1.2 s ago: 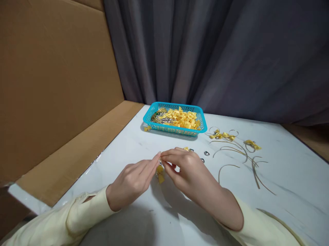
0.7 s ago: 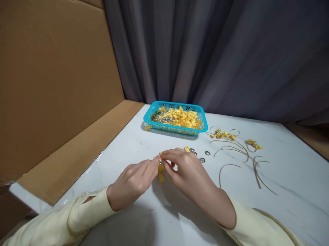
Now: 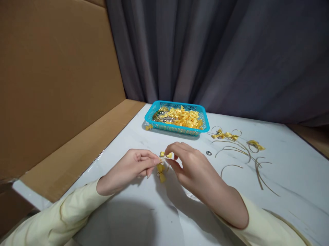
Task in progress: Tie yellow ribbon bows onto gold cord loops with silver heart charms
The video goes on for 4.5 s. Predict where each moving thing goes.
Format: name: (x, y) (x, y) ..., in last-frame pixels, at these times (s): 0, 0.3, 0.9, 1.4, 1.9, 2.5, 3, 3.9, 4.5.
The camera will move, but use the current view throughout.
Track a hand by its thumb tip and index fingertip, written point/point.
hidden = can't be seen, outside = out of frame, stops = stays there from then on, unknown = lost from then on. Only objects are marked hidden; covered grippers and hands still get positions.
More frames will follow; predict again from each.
yellow ribbon bow: hidden hidden hidden hidden hidden (189, 166) (189, 166) (217, 186) (233, 214)
gold cord: (163, 159) (162, 161) (160, 162) (166, 160) (167, 168) (146, 181) (171, 171) (267, 207) (234, 219)
left hand: (161, 159)/(162, 166) (161, 159)/(159, 169) (162, 160)/(157, 172) (160, 161)/(166, 164) (160, 167)/(166, 172) (167, 219)/(178, 212) (170, 216)/(183, 209) (211, 185)/(208, 190) (223, 200)/(221, 206)
right hand: (172, 160)/(165, 159) (174, 162)/(167, 167) (179, 169)/(165, 168) (185, 166)/(174, 165) (184, 172)/(175, 176) (147, 186)/(157, 197) (175, 141)/(174, 153) (252, 179)/(248, 185) (232, 214)/(229, 218)

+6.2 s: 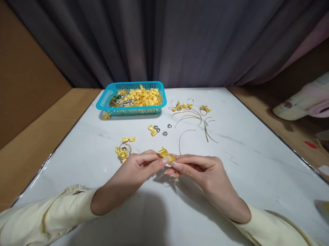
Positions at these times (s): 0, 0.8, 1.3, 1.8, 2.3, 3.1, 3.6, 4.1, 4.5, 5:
yellow ribbon bow: (167, 156) (168, 174) (170, 163) (169, 157) (165, 152) (167, 153) (168, 156) (167, 156) (168, 151) (167, 155)
gold cord: (172, 163) (180, 187) (176, 171) (174, 172) (179, 180) (185, 181) stops
left hand: (168, 160)/(167, 176) (171, 170)/(162, 181) (170, 160)/(170, 167) (168, 159)/(163, 169) (165, 152)/(163, 163) (165, 153)/(166, 165) (167, 155)/(167, 165) (167, 158)/(165, 165) (165, 153)/(160, 167) (163, 155)/(161, 167)
right hand: (173, 164)/(168, 163) (175, 169)/(174, 173) (178, 158)/(173, 163) (178, 157)/(173, 161) (177, 159)/(170, 162) (176, 163)/(168, 167) (176, 164)/(167, 169) (173, 164)/(168, 173) (174, 161)/(167, 168) (173, 164)/(169, 173)

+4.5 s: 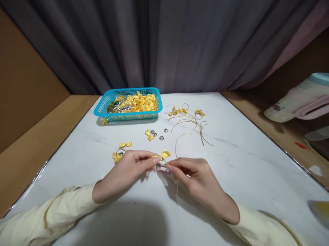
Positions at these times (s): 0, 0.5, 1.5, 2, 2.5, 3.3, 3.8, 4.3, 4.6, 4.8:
yellow ribbon bow: (162, 156) (161, 160) (160, 164) (160, 161) (163, 162) (170, 189) (159, 173) (158, 169) (160, 177) (165, 177)
gold cord: (177, 184) (178, 186) (178, 188) (175, 188) (171, 185) (167, 190) (164, 193) (164, 193) (165, 196) (166, 198)
left hand: (161, 158)/(156, 172) (159, 159)/(157, 172) (160, 164)/(156, 176) (160, 162)/(152, 176) (157, 168)/(161, 177) (165, 183)/(171, 190) (170, 179)/(168, 180) (161, 171)/(165, 173) (164, 177)/(166, 178) (166, 178)/(168, 186)
right hand: (169, 165)/(163, 173) (169, 168)/(165, 177) (169, 171)/(166, 181) (166, 169)/(163, 180) (166, 168)/(159, 173) (169, 173)/(170, 161) (164, 160)/(172, 156) (164, 163)/(170, 159) (163, 167)/(168, 161) (175, 154)/(183, 148)

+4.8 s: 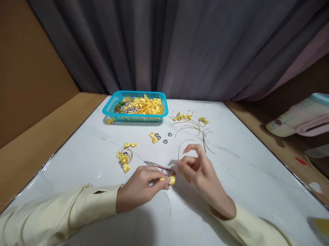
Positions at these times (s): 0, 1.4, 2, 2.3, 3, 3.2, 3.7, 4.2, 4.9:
yellow ribbon bow: (169, 180) (166, 168) (162, 160) (162, 160) (159, 155) (160, 154) (161, 153) (158, 148) (160, 151)
gold cord: (169, 200) (175, 157) (177, 159) (177, 158) (167, 153) (164, 153) (164, 151) (159, 164) (160, 166)
silver heart charm: (158, 137) (158, 137) (158, 137) (158, 137) (161, 129) (171, 136) (165, 151) (156, 168) (157, 170)
left hand: (170, 180)/(171, 189) (167, 167)/(170, 176) (163, 159)/(163, 169) (163, 159)/(164, 168) (158, 154)/(161, 162) (157, 155)/(161, 157) (157, 154)/(161, 159) (155, 145)/(157, 154) (157, 148)/(156, 156)
right hand: (180, 158)/(188, 152) (165, 145)/(161, 145) (166, 137)/(163, 142) (162, 137)/(157, 138) (157, 129)/(161, 131) (169, 133)/(175, 137) (171, 159)/(176, 163) (163, 161)/(164, 174) (165, 162)/(163, 176)

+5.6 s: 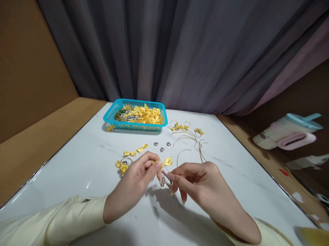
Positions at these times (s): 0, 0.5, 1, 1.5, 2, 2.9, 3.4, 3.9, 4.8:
yellow ribbon bow: (164, 163) (164, 163) (167, 167) (170, 175) (178, 179) (165, 163) (166, 163) (168, 165) (169, 166)
gold cord: (166, 179) (163, 173) (164, 176) (165, 179) (168, 174) (176, 165) hidden hidden hidden
silver heart charm: (162, 182) (160, 182) (164, 186) (166, 187) (169, 187) (168, 166) (169, 170) (171, 174) (173, 174)
left hand: (162, 161)/(161, 168) (160, 165)/(160, 174) (161, 167)/(164, 177) (162, 173)/(166, 184) (167, 176)/(175, 186) (162, 160)/(164, 169) (161, 161)/(165, 169) (154, 169)/(165, 173) (154, 171)/(166, 174)
right hand: (167, 174)/(169, 190) (166, 169)/(163, 183) (164, 168)/(174, 160) (161, 165)/(167, 177) (162, 156)/(168, 168) (188, 163)/(178, 154) (188, 184)/(168, 166) (172, 177)/(172, 178) (179, 186)/(167, 177)

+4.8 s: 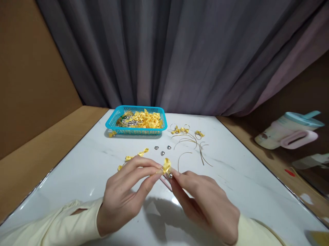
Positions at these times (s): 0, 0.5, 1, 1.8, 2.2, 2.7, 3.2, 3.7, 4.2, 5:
yellow ribbon bow: (165, 167) (167, 162) (176, 181) (171, 169) (168, 170) (161, 174) (162, 180) stops
gold cord: hidden (166, 171) (179, 166) (177, 167) (179, 187) hidden hidden hidden hidden hidden
silver heart charm: (170, 176) (167, 171) (172, 188) (166, 175) (162, 174) hidden hidden hidden hidden hidden
gold cord: (181, 155) (181, 155) (181, 155) (181, 155) (181, 155) (181, 155) (175, 160) (168, 172) (162, 168) (166, 162)
left hand: (153, 174)/(163, 176) (154, 167)/(163, 170) (165, 178)/(173, 185) (164, 164)/(164, 170) (163, 162)/(163, 168) (168, 174)/(168, 184) (163, 177)/(168, 176) (162, 170)/(164, 169) (156, 169)/(162, 165) (157, 168)/(163, 166)
right hand: (176, 187)/(164, 178) (170, 174)/(170, 170) (188, 138)/(190, 137) (176, 158)/(176, 158) (167, 179)/(171, 181) (161, 191)/(162, 189) (183, 158)/(186, 157) (172, 180)/(169, 179) (166, 180)/(168, 183) (167, 168)/(166, 175)

